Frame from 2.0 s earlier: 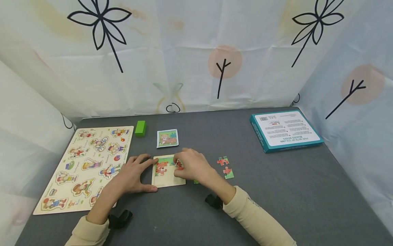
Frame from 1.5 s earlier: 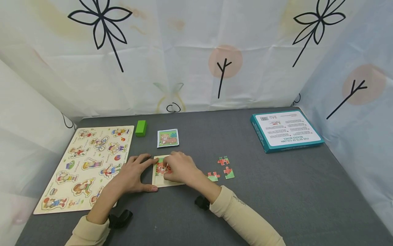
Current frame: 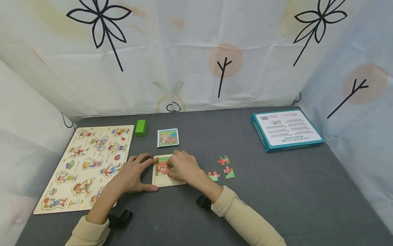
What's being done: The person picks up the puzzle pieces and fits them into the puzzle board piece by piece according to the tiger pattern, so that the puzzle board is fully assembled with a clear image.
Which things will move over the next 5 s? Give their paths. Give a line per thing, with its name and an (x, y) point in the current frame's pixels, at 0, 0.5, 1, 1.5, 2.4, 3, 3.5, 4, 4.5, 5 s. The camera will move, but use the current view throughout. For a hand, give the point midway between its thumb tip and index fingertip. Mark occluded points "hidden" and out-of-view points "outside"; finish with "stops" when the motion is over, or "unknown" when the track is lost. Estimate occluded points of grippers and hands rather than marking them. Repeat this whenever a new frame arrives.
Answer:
red and green jigsaw edge piece: (223, 161) (223, 161) (223, 161) (223, 161) (222, 161) (223, 161) (224, 161) (222, 161) (210, 159) (196, 162)
right hand: (166, 170) (167, 171) (168, 168) (188, 164) (215, 163) (218, 163) (219, 163) (217, 162) (205, 161) (191, 164)

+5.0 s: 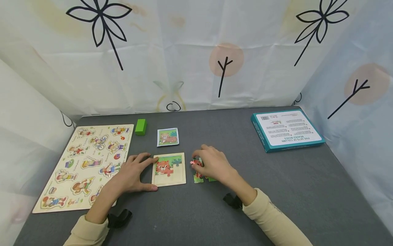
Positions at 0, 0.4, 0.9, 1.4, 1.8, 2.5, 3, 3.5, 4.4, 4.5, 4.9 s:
red and green jigsaw edge piece: (196, 162) (182, 167) (175, 168) stops
right hand: (191, 164) (177, 168) (170, 170) (172, 169) (174, 169) (173, 169) (174, 169) (178, 169) (192, 179) stops

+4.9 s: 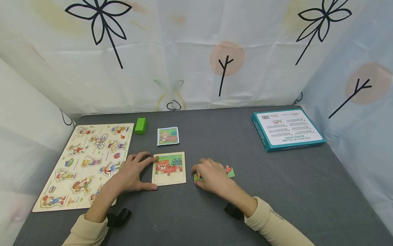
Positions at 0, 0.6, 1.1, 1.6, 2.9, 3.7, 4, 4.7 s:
mostly green jigsaw corner piece: (198, 176) (196, 178) (185, 176) (165, 176) (157, 178) stops
right hand: (193, 180) (192, 181) (181, 178) (162, 180) (157, 179) (158, 181) (158, 182) (160, 177)

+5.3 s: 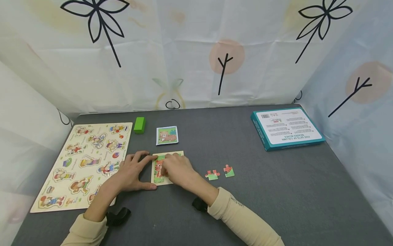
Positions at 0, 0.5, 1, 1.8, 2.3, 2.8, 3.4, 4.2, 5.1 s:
wide red and green jigsaw edge piece: (212, 176) (212, 176) (212, 176) (212, 176) (210, 174) (211, 174) (210, 175) (203, 174) (168, 178)
right hand: (163, 175) (163, 179) (163, 174) (198, 169) (205, 177) (207, 177) (208, 177) (199, 176) (166, 181)

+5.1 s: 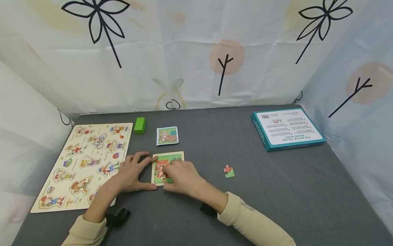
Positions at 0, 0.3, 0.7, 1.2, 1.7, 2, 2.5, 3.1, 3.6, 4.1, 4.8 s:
right hand: (166, 182) (163, 181) (165, 178) (166, 179) (165, 180) (163, 179) (163, 182) (164, 182) (164, 183) (165, 179) (170, 174)

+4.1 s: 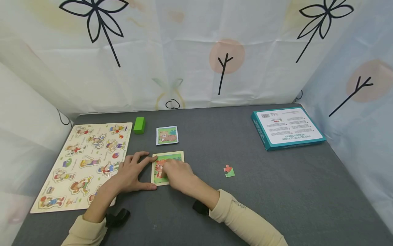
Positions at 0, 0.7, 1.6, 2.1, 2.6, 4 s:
red and green jigsaw corner piece: (229, 171) (229, 171) (229, 170) (229, 171) (225, 172) (181, 174)
right hand: (165, 178) (170, 173) (224, 174) (225, 177) (220, 174) (177, 177)

